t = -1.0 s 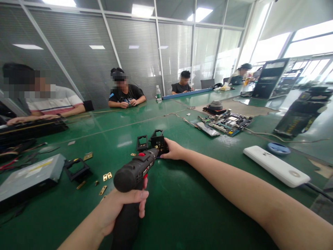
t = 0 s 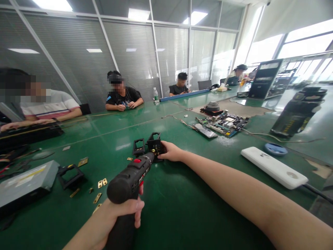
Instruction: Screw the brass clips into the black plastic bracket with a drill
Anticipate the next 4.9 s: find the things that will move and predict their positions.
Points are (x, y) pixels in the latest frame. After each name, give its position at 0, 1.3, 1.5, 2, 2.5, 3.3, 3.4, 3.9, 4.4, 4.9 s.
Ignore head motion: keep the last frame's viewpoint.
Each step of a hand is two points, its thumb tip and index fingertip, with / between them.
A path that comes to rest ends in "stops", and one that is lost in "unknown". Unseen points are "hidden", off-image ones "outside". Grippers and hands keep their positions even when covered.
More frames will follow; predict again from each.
left hand: (145, 200)/(144, 193) (147, 199)/(145, 194) (148, 200)/(145, 194) (148, 200)/(145, 193) (146, 200)/(143, 194) (151, 203)/(146, 196) stops

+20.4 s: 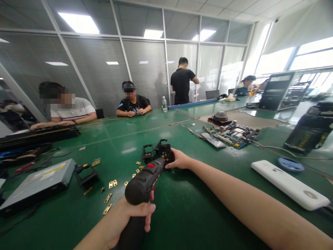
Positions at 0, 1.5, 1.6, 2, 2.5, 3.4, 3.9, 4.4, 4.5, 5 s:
black and red cordless drill: (144, 187) (142, 187) (142, 187) (141, 186) (138, 183) (136, 181) (131, 189) (126, 202) (126, 204) (126, 206)
black plastic bracket with brass clips: (165, 153) (166, 153) (166, 153) (166, 153) (167, 153) (167, 152) (166, 141) (167, 131) (168, 131) (172, 132)
left hand: (156, 204)/(153, 200) (154, 205)/(153, 200) (154, 205)/(153, 199) (154, 205)/(153, 200) (151, 200)/(153, 193) (146, 201)/(152, 193) (148, 210)/(152, 194) (152, 225)/(153, 204) (152, 227)/(153, 205) (151, 231)/(152, 206)
right hand: (164, 158)/(162, 154) (165, 158)/(163, 154) (165, 158)/(163, 154) (165, 158)/(164, 154) (165, 158)/(163, 154) (165, 157)/(163, 153) (165, 150)/(167, 139) (165, 143)/(169, 132) (165, 143)/(170, 132) (168, 144)/(173, 132)

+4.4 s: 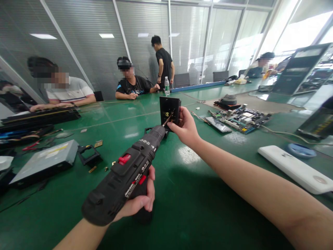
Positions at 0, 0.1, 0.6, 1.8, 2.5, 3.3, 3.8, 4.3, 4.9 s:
black and red cordless drill: (127, 180) (127, 182) (127, 184) (140, 179) (151, 175) (145, 171) (144, 171) (147, 171) (147, 170)
black plastic bracket with brass clips: (170, 111) (171, 111) (175, 112) (170, 115) (168, 130) (165, 136) stops
left hand: (154, 201)/(154, 183) (154, 203)/(155, 184) (153, 206)/(153, 184) (157, 196)/(157, 183) (164, 198)/(161, 183) (163, 189)/(160, 184) (162, 187)/(161, 182) (164, 188)/(160, 184) (165, 188)/(161, 184)
right hand: (167, 123)/(172, 113) (168, 123)/(174, 112) (171, 124)/(177, 112) (168, 129)/(171, 114) (167, 135)/(165, 129) (166, 141)/(165, 137) stops

